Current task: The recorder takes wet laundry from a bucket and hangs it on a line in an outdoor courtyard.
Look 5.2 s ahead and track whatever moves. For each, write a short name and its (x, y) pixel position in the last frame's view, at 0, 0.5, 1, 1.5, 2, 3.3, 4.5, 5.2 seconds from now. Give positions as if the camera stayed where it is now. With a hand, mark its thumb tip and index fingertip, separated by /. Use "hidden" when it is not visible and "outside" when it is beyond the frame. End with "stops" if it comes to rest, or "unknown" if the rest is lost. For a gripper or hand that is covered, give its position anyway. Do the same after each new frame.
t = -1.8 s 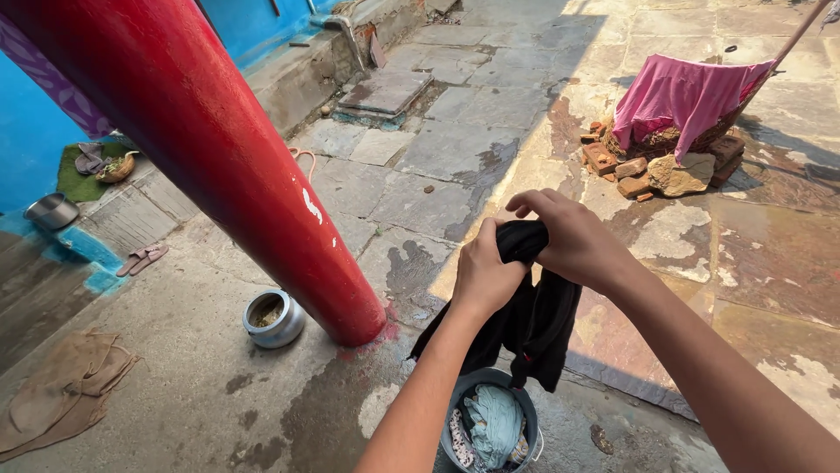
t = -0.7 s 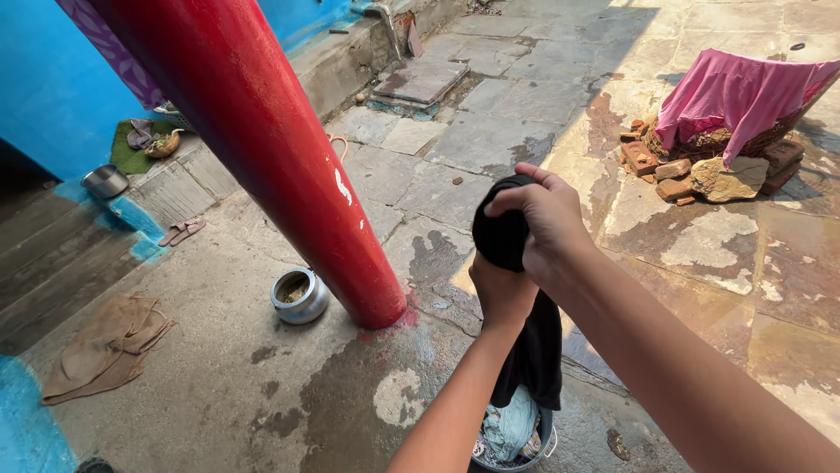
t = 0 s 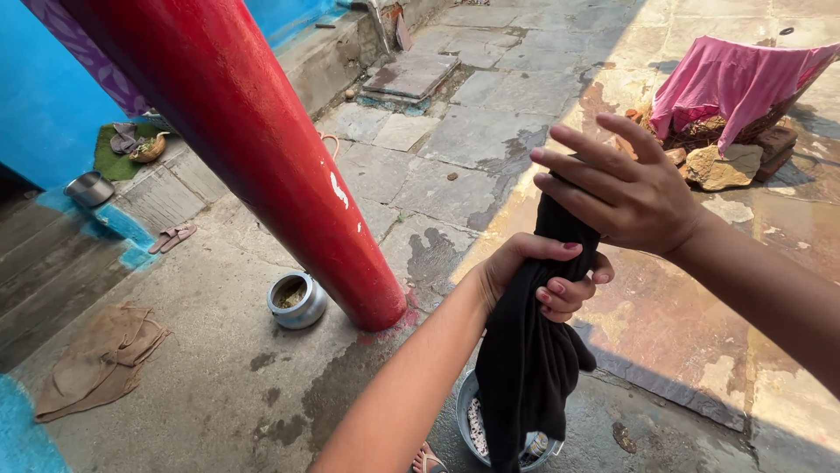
black pants: (538, 309) (491, 309) (500, 296) (511, 326) (519, 298) (532, 274) (490, 210) (539, 237)
left hand: (577, 247)/(593, 279) (529, 283)/(522, 270) (533, 267)/(536, 240) (539, 273)/(536, 274) (531, 238)/(559, 273) (534, 273)/(528, 241) (541, 199)/(533, 209) (562, 211)/(554, 219)
right hand: (557, 200)/(539, 176) (555, 246)/(558, 234) (584, 274)/(580, 264) (554, 284)/(539, 219) (544, 240)/(526, 217) (546, 303)/(553, 304) (521, 258)/(547, 219) (533, 284)/(529, 274)

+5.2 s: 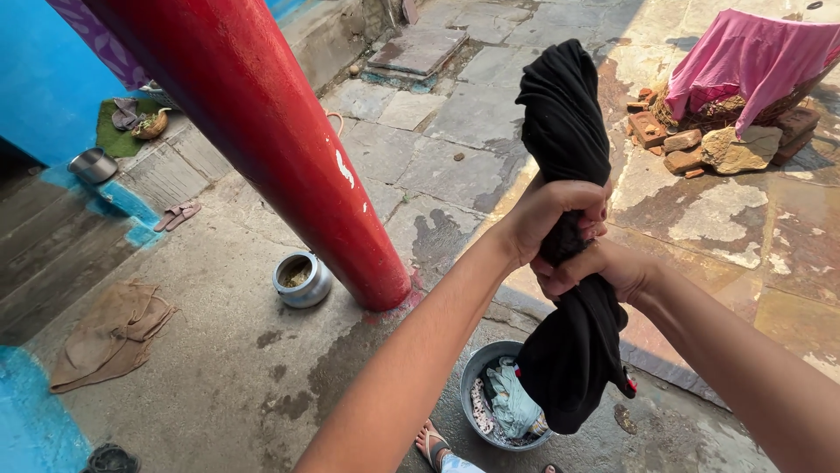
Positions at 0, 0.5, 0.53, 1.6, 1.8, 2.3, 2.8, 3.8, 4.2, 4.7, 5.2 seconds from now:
black pants: (567, 236) (559, 229) (559, 229) (520, 312) (522, 306) (566, 296) (607, 323) (538, 299) (572, 289) (541, 318) (576, 333)
left hand: (596, 209)/(586, 217) (552, 199)/(590, 209) (550, 206)/(580, 217) (571, 293)/(579, 290) (569, 305)/(568, 308) (564, 292)/(558, 270) (571, 300)/(566, 279) (544, 263)/(549, 267) (588, 276)/(590, 281) (562, 343)/(552, 326) (537, 321)/(534, 309)
right hand: (558, 286)/(553, 274) (549, 250)/(543, 238) (552, 244)/(546, 239) (573, 282)/(544, 238) (567, 296)/(539, 227) (582, 282)/(583, 272) (600, 320)/(599, 315) (539, 323)/(547, 291) (575, 294)/(600, 234) (573, 317)/(549, 271) (569, 333)/(570, 324)

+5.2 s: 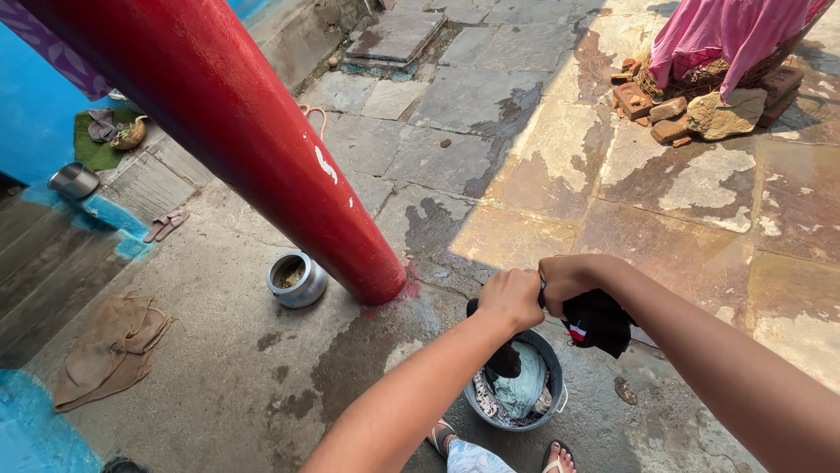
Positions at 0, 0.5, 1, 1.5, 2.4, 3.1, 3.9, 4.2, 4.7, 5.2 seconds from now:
black pants: (571, 315) (543, 302) (526, 316) (522, 297) (517, 355) (565, 324) (526, 324) (517, 327) (534, 327) (538, 333)
left hand: (530, 306)/(527, 294) (549, 316)/(535, 281) (510, 249)/(558, 288) (537, 251)/(550, 267) (566, 350)/(554, 333) (564, 343)/(548, 302) (566, 296)/(563, 301) (574, 286)/(589, 294) (578, 317)/(580, 290) (554, 352)/(534, 324)
right hand: (564, 316)/(564, 306) (560, 308)/(554, 286) (556, 319)/(510, 246) (577, 287)/(550, 236) (566, 315)/(563, 293) (588, 342)/(578, 337) (562, 291)/(552, 242) (568, 302)/(548, 254) (578, 275)/(558, 247) (561, 320)/(561, 303)

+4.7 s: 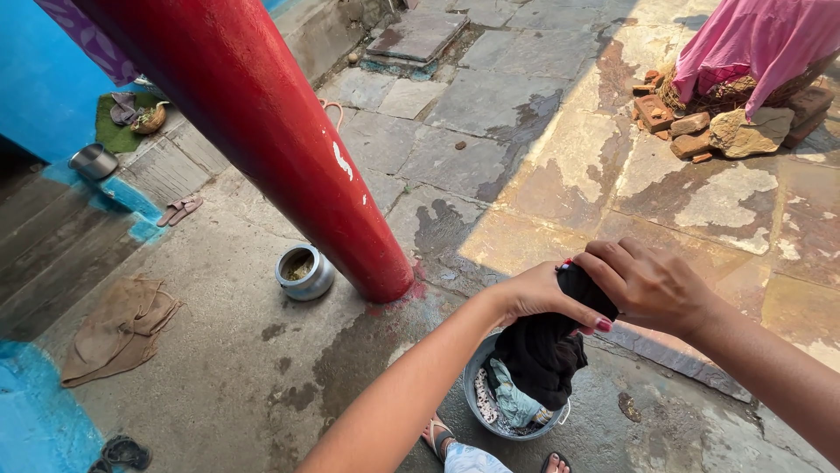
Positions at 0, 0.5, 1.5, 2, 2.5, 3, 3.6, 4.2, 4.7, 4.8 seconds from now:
black pants: (551, 335) (552, 342) (565, 345) (551, 316) (555, 312) (543, 287) (533, 254) (535, 222) (539, 229) (536, 219)
left hand: (598, 328)/(601, 301) (568, 362)/(548, 332) (555, 360)/(548, 323) (552, 311)/(539, 271) (545, 291)/(525, 265) (554, 310)/(518, 250) (482, 229)/(479, 215) (456, 152)/(456, 142) (451, 177)/(453, 194) (455, 166)/(461, 181)
right hand: (600, 285)/(582, 255) (577, 330)/(578, 313) (596, 371)/(585, 349) (548, 295)/(555, 274) (582, 272)/(576, 256) (562, 259)/(553, 249) (606, 168)/(612, 156) (615, 204)/(621, 206) (655, 125)/(658, 135) (646, 133)/(658, 156)

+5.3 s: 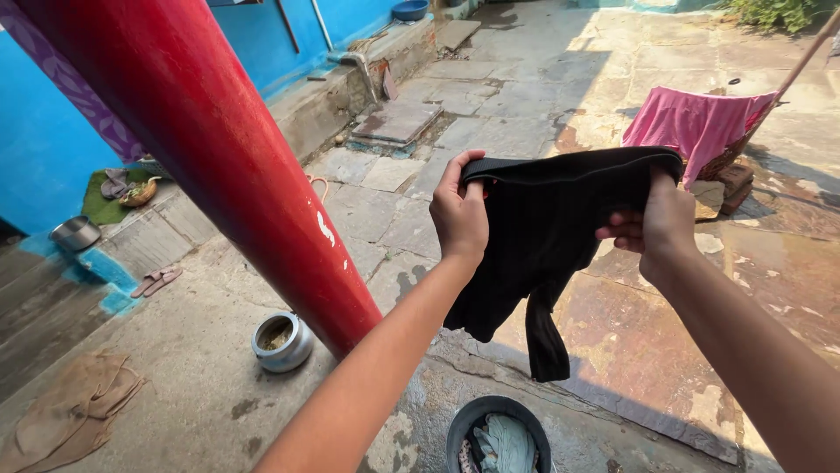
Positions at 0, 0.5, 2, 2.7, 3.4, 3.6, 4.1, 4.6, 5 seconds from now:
black pants: (541, 236) (624, 193) outside outside outside outside outside hidden hidden
left hand: (475, 179)/(478, 157) (597, 150)/(525, 101) outside outside outside outside outside unknown
right hand: (649, 162)/(627, 188) (730, 127)/(781, 112) outside outside unknown

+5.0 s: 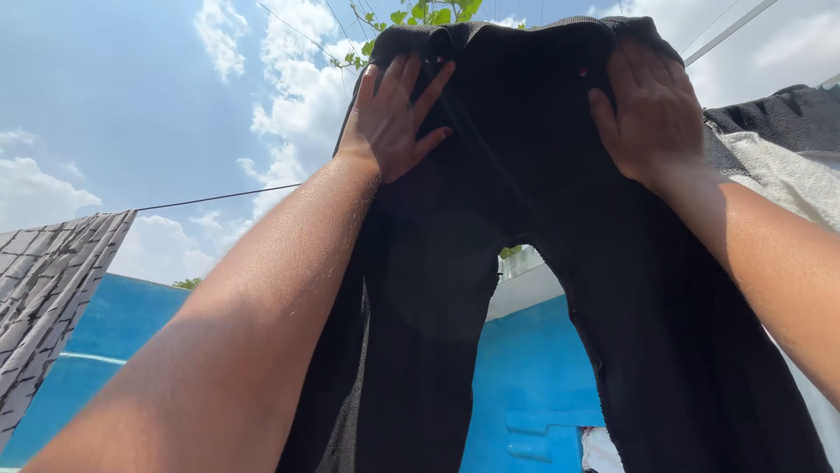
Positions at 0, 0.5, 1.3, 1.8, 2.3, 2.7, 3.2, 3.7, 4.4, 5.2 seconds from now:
black pants: (518, 217) (497, 221) (522, 283) (569, 268) (544, 300) (492, 301) (455, 325) (490, 325) (443, 328) (404, 320)
left hand: (449, 131)/(449, 56) (451, 143)/(436, 99) (507, 179)/(481, 199) (543, 162)/(518, 190) (532, 170)/(510, 189) (407, 197)/(393, 198) (326, 217)/(327, 218) (357, 192)/(355, 183) (368, 324)/(332, 252) (391, 324)/(360, 264)
right hand: (594, 94)/(617, 55) (555, 109)/(564, 77) (590, 171)/(603, 167) (685, 140)/(699, 136) (591, 157)/(600, 170) (455, 177)/(459, 180) (406, 214)/(421, 217) (408, 186)/(434, 206) (353, 276)/(371, 215) (363, 275)/(364, 230)

